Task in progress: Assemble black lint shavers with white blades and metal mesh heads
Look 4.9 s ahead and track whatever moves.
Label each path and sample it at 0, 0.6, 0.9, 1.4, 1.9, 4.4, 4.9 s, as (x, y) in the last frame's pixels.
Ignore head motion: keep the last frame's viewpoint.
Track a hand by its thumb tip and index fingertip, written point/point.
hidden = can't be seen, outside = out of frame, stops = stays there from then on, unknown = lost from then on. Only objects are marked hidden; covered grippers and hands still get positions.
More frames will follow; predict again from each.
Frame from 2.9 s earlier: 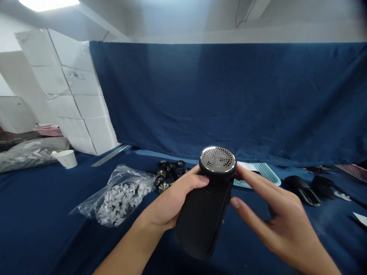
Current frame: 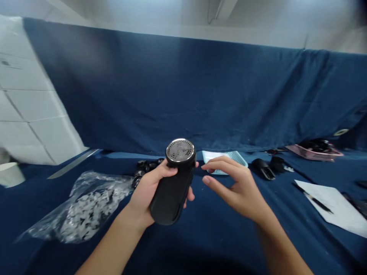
black lint shaver body: (173, 189) (197, 200) (195, 200) (196, 199) (197, 199) hidden (196, 200)
round metal mesh head: (181, 152) (203, 182) (199, 180) (199, 184) (200, 184) hidden (199, 185)
left hand: (180, 170)/(193, 162) (203, 190)/(211, 197) (198, 189)/(208, 193) (198, 191)/(208, 197) (199, 192)/(209, 196) unknown
right hand: (206, 179)/(203, 171) (242, 208)/(240, 211) (266, 173)/(271, 171) (262, 175)/(268, 168) (267, 173)/(270, 171) (277, 170)/(279, 168) (258, 175)/(258, 174)

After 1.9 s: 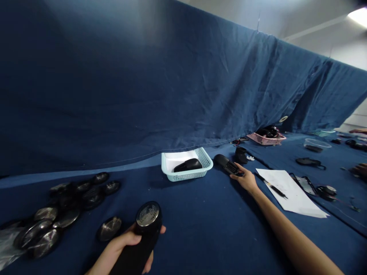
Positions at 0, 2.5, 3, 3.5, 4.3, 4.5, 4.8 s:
right hand: (233, 171)/(235, 167) (241, 166)/(243, 164) (224, 175)/(224, 174) (224, 164)/(221, 166) (241, 166)/(240, 165) stops

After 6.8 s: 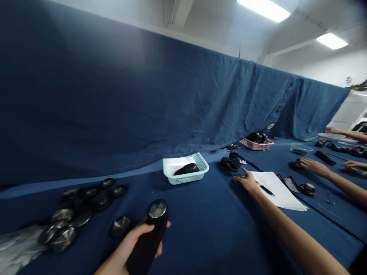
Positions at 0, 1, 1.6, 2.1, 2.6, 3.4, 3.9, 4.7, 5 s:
black lint shaver body: (147, 241) (155, 235) (159, 261) (161, 258) (174, 241) (189, 248) (162, 270) (97, 258) outside
round metal mesh head: (157, 209) (164, 209) (172, 227) (174, 227) hidden hidden (170, 236) (118, 223) (74, 227)
left hand: (155, 223)/(168, 226) (154, 237)/(148, 210) (164, 268)/(159, 220) (157, 249)/(162, 223) (152, 252)/(156, 226) (165, 264)/(163, 223) (158, 253)/(169, 233) (115, 233)/(116, 235) (84, 246)/(88, 237)
right hand: (236, 171)/(237, 169) (163, 232)/(167, 204) (172, 246)/(169, 216) (174, 231)/(172, 215) (180, 215)/(169, 227) (184, 225)/(167, 230) (178, 234)/(181, 205) (181, 219)/(179, 215) (177, 223)/(174, 222)

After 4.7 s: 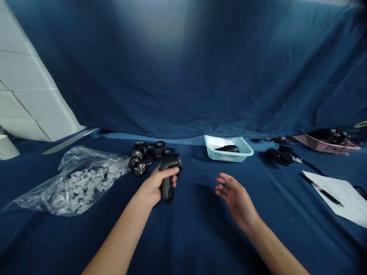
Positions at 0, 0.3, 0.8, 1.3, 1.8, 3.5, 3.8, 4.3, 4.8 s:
black lint shaver body: (167, 176) (156, 175) (143, 176) (152, 166) (147, 167) hidden hidden (245, 231) (217, 239)
round metal mesh head: (179, 161) (160, 149) (148, 145) (166, 146) (149, 139) hidden hidden (234, 199) (202, 201)
left hand: (178, 166)/(176, 169) (167, 161)/(165, 160) (152, 157)/(148, 152) (162, 156)/(156, 156) (164, 156)/(158, 157) (203, 202)/(202, 206) (203, 203)/(202, 206) (215, 199)/(211, 185) (203, 203)/(206, 194)
right hand: (225, 177)/(221, 175) (221, 179)/(216, 178) (219, 179)/(215, 181) stops

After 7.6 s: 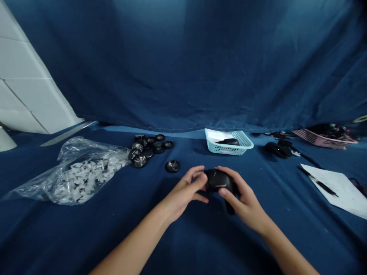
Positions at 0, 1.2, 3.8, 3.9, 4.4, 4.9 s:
black lint shaver body: (223, 189) (281, 194) (247, 198) (238, 194) (224, 208) (220, 211)
round metal mesh head: (204, 181) (195, 185) (191, 180) (189, 178) (190, 177) (204, 188)
white rotary blade: hidden (269, 161) (244, 167) (233, 165) (211, 184) (211, 186)
left hand: (208, 176)/(209, 174) (196, 170)/(201, 178) (202, 182)/(199, 178) (200, 176)/(199, 177) (199, 186)/(192, 166) (214, 206)/(206, 179)
right hand: (220, 190)/(218, 170) (281, 166)/(263, 164) (259, 173)/(251, 163) (246, 169)/(240, 166) (223, 179)/(211, 181) (217, 184)/(210, 179)

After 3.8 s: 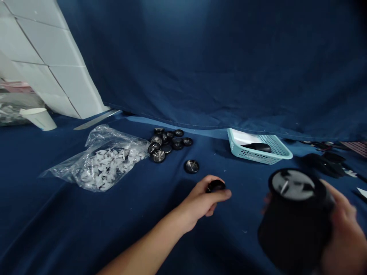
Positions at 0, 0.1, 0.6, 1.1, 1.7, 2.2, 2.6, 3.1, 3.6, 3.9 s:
black lint shaver body: (295, 227) (278, 216) (255, 229) (252, 232) (262, 227) (262, 235) (267, 233) (270, 235) (266, 240) (266, 241)
round metal mesh head: (216, 186) (214, 184) (214, 182) (234, 200) (228, 204) (225, 203) (226, 206) (232, 215) (231, 210) (230, 210)
white rotary blade: (293, 185) (273, 178) (239, 194) (240, 198) (242, 204) (247, 203) (249, 199) (256, 201) (246, 208) (244, 208)
left hand: (232, 193)/(226, 186) (229, 185)/(224, 183) (225, 196)/(218, 171) (248, 227)/(236, 189) (233, 185)/(236, 191) (246, 207)/(243, 194) (251, 217)/(248, 202) (253, 225)/(253, 208) (257, 226)/(249, 195) (251, 225)/(246, 202)
right hand: (327, 201)/(302, 180) (300, 190)/(281, 180) (257, 193)/(238, 190) (251, 199)/(238, 189) (263, 218)/(261, 193) (268, 204)/(251, 188) (277, 201)/(256, 187) (279, 201)/(258, 188) (269, 206)/(251, 191) (266, 209)/(252, 194)

